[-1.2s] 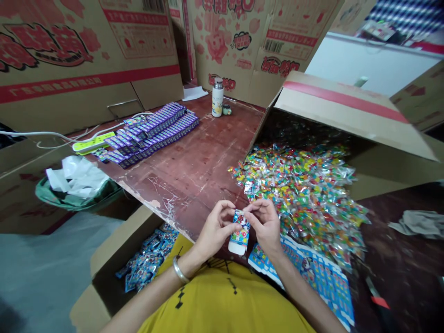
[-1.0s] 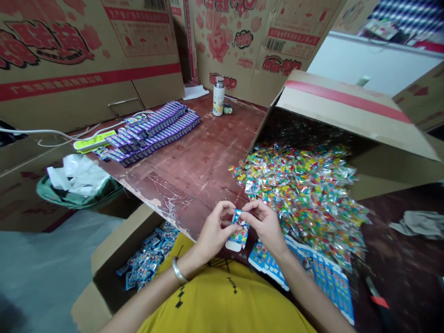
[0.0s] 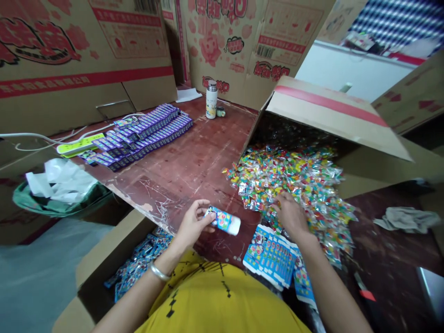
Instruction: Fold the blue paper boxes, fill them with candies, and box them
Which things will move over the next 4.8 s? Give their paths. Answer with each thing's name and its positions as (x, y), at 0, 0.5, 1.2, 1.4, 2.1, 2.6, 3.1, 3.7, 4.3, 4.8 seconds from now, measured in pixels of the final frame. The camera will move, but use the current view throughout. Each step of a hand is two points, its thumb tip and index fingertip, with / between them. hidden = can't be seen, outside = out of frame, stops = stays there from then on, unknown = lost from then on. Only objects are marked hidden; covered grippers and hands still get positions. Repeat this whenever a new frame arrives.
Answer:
blue paper box: (222, 220) (239, 219) (238, 227) (236, 224) (238, 227) (234, 225) (233, 229) (235, 232) hidden hidden
clear packet of colorful candies: (277, 203) (258, 211) hidden hidden hidden hidden hidden hidden hidden hidden
left hand: (217, 214)/(211, 205) (235, 229)/(236, 220) (237, 238)/(242, 225) (234, 234)/(240, 222) (238, 233)/(238, 215) (237, 225)/(237, 212) (235, 222)/(228, 207) (237, 226)/(236, 211) (170, 240)/(178, 230) (258, 272)/(275, 262)
right hand: (276, 203)/(275, 201) (263, 207)/(261, 201) (248, 212)/(236, 206) (250, 214)/(238, 210) (245, 215)/(238, 204) (241, 222)/(241, 212) (239, 216)/(242, 214) (241, 212)/(241, 220) (287, 252)/(289, 241) (294, 275)/(313, 265)

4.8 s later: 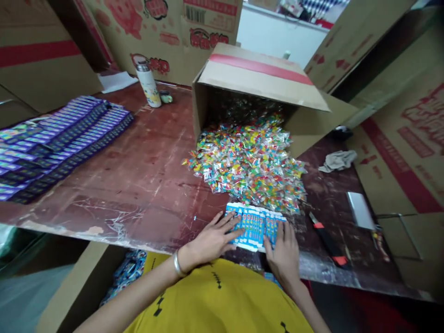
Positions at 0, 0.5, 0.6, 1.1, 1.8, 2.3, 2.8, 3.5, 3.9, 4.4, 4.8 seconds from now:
blue paper box: (232, 222) (210, 221) (211, 219) (209, 210) (204, 222) (209, 225) (205, 209) (204, 219) (203, 220) (198, 225) (185, 207)
stack of flat blue paper boxes: (257, 228) (246, 229) (246, 228) (243, 234) stops
left hand: (234, 247)/(246, 232) (212, 242)/(216, 220) (211, 243)/(210, 216) (209, 226)/(201, 202) (202, 235)/(212, 216) (206, 237)/(215, 225) (206, 212)/(198, 200) (199, 213)/(195, 203) (198, 215)/(195, 203) (195, 217)/(198, 206) (179, 215)/(173, 206)
right hand: (265, 235)/(279, 221) (225, 211)/(222, 204) (214, 209)/(215, 200) (208, 193)/(212, 197) (209, 222)/(207, 217) (215, 231)/(212, 230) (209, 203)/(209, 198) (205, 203)/(209, 200) (201, 202)/(207, 203) (203, 203)/(203, 212) unknown

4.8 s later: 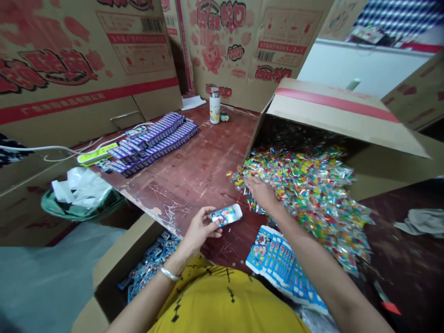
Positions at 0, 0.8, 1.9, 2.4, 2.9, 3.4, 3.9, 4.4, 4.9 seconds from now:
blue paper box: (225, 216) (234, 215) (240, 230) (236, 234) hidden hidden hidden hidden hidden
blue paper box: (258, 250) (258, 250) (258, 250) (258, 250) (258, 250) (261, 236) (248, 243) (249, 225) (243, 237)
left hand: (223, 221)/(217, 211) (234, 228)/(235, 215) (241, 228)/(233, 216) (238, 231)/(238, 215) (176, 243)/(185, 225) (263, 253)/(258, 222) (250, 246)/(257, 240) (246, 228)/(240, 207) (242, 231)/(237, 216)

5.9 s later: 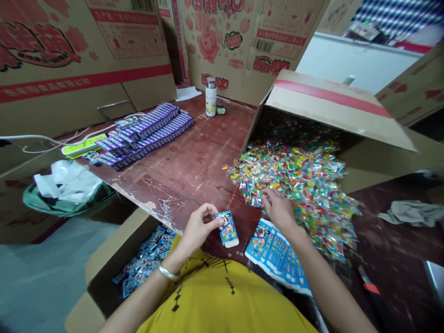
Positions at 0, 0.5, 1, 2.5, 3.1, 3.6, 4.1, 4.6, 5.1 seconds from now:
blue paper box: (227, 228) (225, 215) (237, 213) (240, 227) (233, 227) (224, 231) hidden hidden hidden
blue paper box: (258, 240) (258, 240) (258, 240) (258, 240) (258, 240) (258, 240) (258, 240) (259, 226) (255, 230)
clear packet of colorful candies: hidden (264, 190) (243, 200) hidden hidden hidden hidden hidden hidden
left hand: (225, 222)/(218, 217) (226, 223)/(226, 217) (239, 225)/(237, 217) (240, 224)/(229, 209) (235, 228)/(234, 208) (223, 231)/(224, 219) (184, 236)/(189, 221) (251, 250)/(258, 242) (241, 246)/(246, 240)
right hand: (260, 200)/(255, 195) (264, 191)/(263, 190) (246, 195)/(248, 199) (239, 209)/(243, 208) (239, 209)/(240, 218) (234, 227)/(228, 217) (259, 230)/(264, 223) (262, 259)/(259, 239) (248, 215)/(254, 211)

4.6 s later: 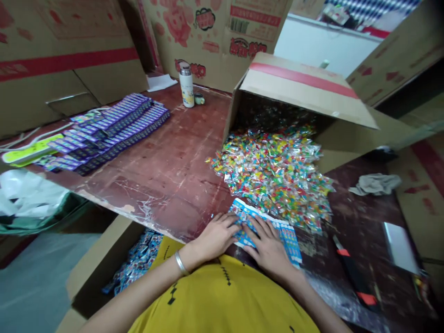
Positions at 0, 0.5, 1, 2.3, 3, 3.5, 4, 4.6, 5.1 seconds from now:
blue paper box: (238, 217) (235, 221) (218, 215) (220, 211) (213, 222) (213, 219) (219, 217) (209, 195) (226, 202)
left hand: (238, 239)/(245, 230) (229, 236)/(234, 230) (234, 223)/(229, 198) (225, 215)/(221, 196) (221, 214)/(221, 203) (221, 217)/(217, 200) (221, 217)/(224, 204) (202, 207)/(196, 196) (221, 212)/(222, 205)
right hand: (250, 245)/(246, 227) (234, 206)/(240, 201) (237, 199)/(232, 197) (229, 204)/(231, 193) (227, 204)/(230, 198) (226, 199)/(230, 204) (227, 211)/(226, 211) (258, 213)/(257, 208) (268, 195)/(266, 195)

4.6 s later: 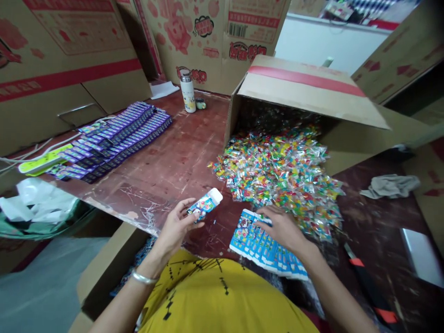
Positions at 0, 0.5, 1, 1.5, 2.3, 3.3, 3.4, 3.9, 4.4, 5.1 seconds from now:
blue paper box: (205, 205) (222, 212) (234, 215) (234, 221) (230, 226) hidden hidden hidden hidden hidden
blue paper box: (243, 231) (243, 231) (243, 231) (243, 231) (243, 231) (239, 224) (240, 221) (231, 233) (234, 222) (226, 236)
clear packet of colorful candies: hidden (273, 198) (240, 204) hidden hidden hidden hidden hidden hidden hidden
left hand: (202, 214)/(197, 202) (221, 219)/(223, 212) (235, 225)/(234, 213) (235, 224)/(232, 210) (230, 227)/(228, 208) (242, 240)/(237, 213) (244, 235)/(240, 208) (238, 233)/(245, 228) (232, 220)/(226, 201) (228, 224)/(224, 212)
right hand: (260, 219)/(259, 213) (270, 201)/(268, 200) (246, 205)/(242, 206) (239, 211)/(239, 212) (233, 209)/(234, 216) (246, 205)/(252, 211) (249, 204)/(249, 209) (239, 228)/(245, 225) (242, 215)/(243, 205) (233, 217)/(237, 217)

